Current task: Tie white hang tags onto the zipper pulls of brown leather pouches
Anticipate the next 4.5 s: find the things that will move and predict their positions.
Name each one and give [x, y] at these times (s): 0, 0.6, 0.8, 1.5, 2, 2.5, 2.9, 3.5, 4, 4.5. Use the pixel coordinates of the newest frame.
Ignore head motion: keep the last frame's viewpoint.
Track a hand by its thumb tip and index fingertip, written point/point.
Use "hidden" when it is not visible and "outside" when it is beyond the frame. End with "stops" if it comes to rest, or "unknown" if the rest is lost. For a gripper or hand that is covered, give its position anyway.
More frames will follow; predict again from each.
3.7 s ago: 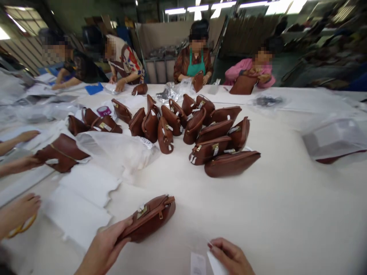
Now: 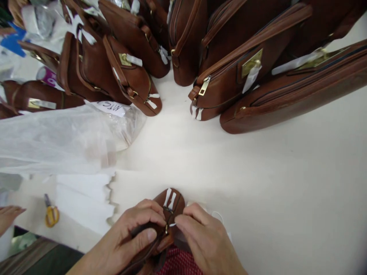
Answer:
brown leather pouch: [161, 225] [159, 225] [159, 226] [130, 245] [132, 249] stops
white and beige hang tag: hidden [190, 207] [190, 209] [184, 218] [186, 223] [187, 227] [186, 226] [185, 226] [183, 227] hidden
left hand: [155, 233]/[166, 233] [156, 253]/[170, 243] [153, 248]/[171, 241] [156, 272]/[161, 268] outside/[157, 269] outside/[156, 270] [147, 274]/[154, 271] [146, 274]/[154, 270] outside/[155, 267] outside/[156, 268]
right hand: [181, 222]/[176, 237] [178, 234]/[173, 243] [176, 242]/[175, 252] [166, 265]/[166, 267] [166, 260]/[166, 272] [163, 260]/outside [167, 261]/[167, 267] [166, 261]/[166, 272] [162, 261]/[158, 267] [165, 268]/[161, 264]

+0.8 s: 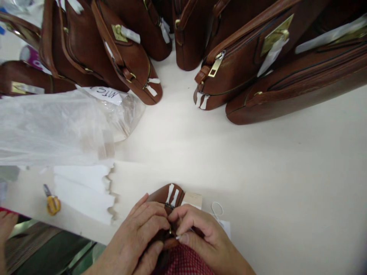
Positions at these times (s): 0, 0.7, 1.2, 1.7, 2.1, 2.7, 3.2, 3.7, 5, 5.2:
brown leather pouch: [161, 218] [132, 235] [134, 239] [134, 238] [134, 237] [134, 236] [133, 237] [132, 238] [132, 264] [129, 270]
white and beige hang tag: [193, 201] [186, 209] [188, 214] [189, 218] [188, 216] [186, 217] [185, 218] hidden [172, 225] [169, 234]
left hand: [155, 240]/[174, 233] [158, 262]/[163, 258] [148, 266]/[160, 258] [149, 266]/[159, 260] [149, 263]/[156, 261] [149, 263]/[157, 260] [148, 267]/[158, 256] [147, 266]/[159, 258] [138, 257]/[141, 265] [136, 263]/[146, 266]
right hand: [179, 234]/[178, 244] [168, 254]/[168, 256] [168, 248]/[168, 260] [165, 249]/[162, 263] [168, 250]/[169, 256] [168, 250]/[168, 260] [164, 250]/[160, 255] [167, 256]/[163, 253] [158, 248]/[147, 256] [153, 257]/[148, 261]

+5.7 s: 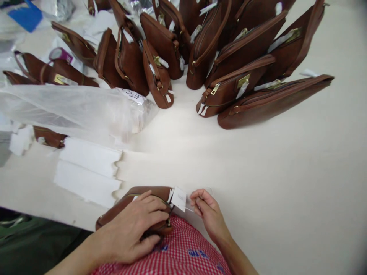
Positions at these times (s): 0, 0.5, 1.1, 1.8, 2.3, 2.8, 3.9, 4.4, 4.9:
brown leather pouch: [138, 212] [144, 218] [144, 218] [144, 218] [144, 218] [144, 218] [144, 212] stops
white and beige hang tag: [179, 199] [185, 201] [182, 200] [192, 198] hidden hidden [186, 205] [185, 204] hidden
left hand: [161, 237]/[171, 231] [178, 205]/[181, 207] [190, 188]/[191, 193] [182, 182]/[188, 183] [189, 185]/[190, 188] [194, 189]/[194, 189] [160, 235]/[168, 224] [166, 237]/[169, 223] [164, 226]/[170, 219]
right hand: [195, 196]/[193, 199] [200, 192]/[196, 194] [189, 192]/[187, 184] [201, 188]/[199, 188] [205, 187]/[199, 182] [192, 194]/[191, 200] [174, 228]/[176, 237] [173, 229]/[176, 226] [178, 215]/[173, 221]

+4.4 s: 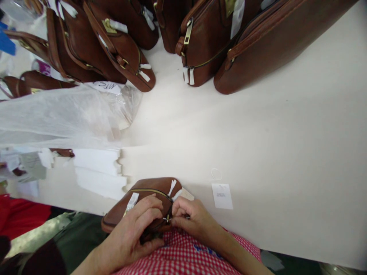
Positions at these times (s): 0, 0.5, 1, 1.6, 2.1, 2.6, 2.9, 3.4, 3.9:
brown leather pouch: [143, 208] [140, 207] [133, 211] [114, 235] [107, 256] stops
white and beige hang tag: [185, 196] hidden hidden hidden [165, 239] [171, 249] [170, 245] [167, 242] [169, 237]
left hand: [162, 236]/[163, 221] [158, 225]/[165, 217] [156, 225]/[159, 213] [145, 224]/[152, 204] [162, 232]/[161, 235] [166, 242]/[165, 239] [167, 253]/[164, 250] [161, 240]/[161, 248] [168, 238]/[166, 250]
right hand: [173, 224]/[176, 221] [175, 211]/[169, 218] [161, 210]/[159, 223] [162, 209]/[166, 214] [175, 217]/[173, 204] [183, 222]/[173, 204] [171, 233]/[164, 214] [172, 232]/[172, 228] [170, 242]/[172, 240]

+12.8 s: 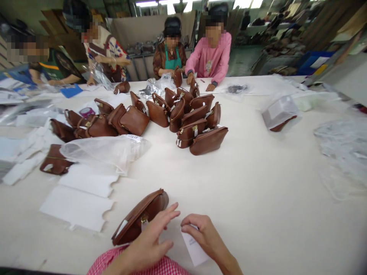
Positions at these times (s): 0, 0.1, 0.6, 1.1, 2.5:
brown leather pouch: [139, 217] [139, 217] [139, 217] [139, 217] [155, 205]
white printed hang tag: [195, 247] [196, 250] [206, 235] hidden hidden
left hand: [165, 244]/[179, 219] [177, 244]/[187, 231] [170, 222]/[167, 235] [167, 220]/[171, 227] [158, 182]/[159, 189]
right hand: [184, 226]/[182, 234] [184, 227]/[181, 235] [202, 220]/[202, 227] [189, 216]/[188, 224] [172, 180]/[173, 188]

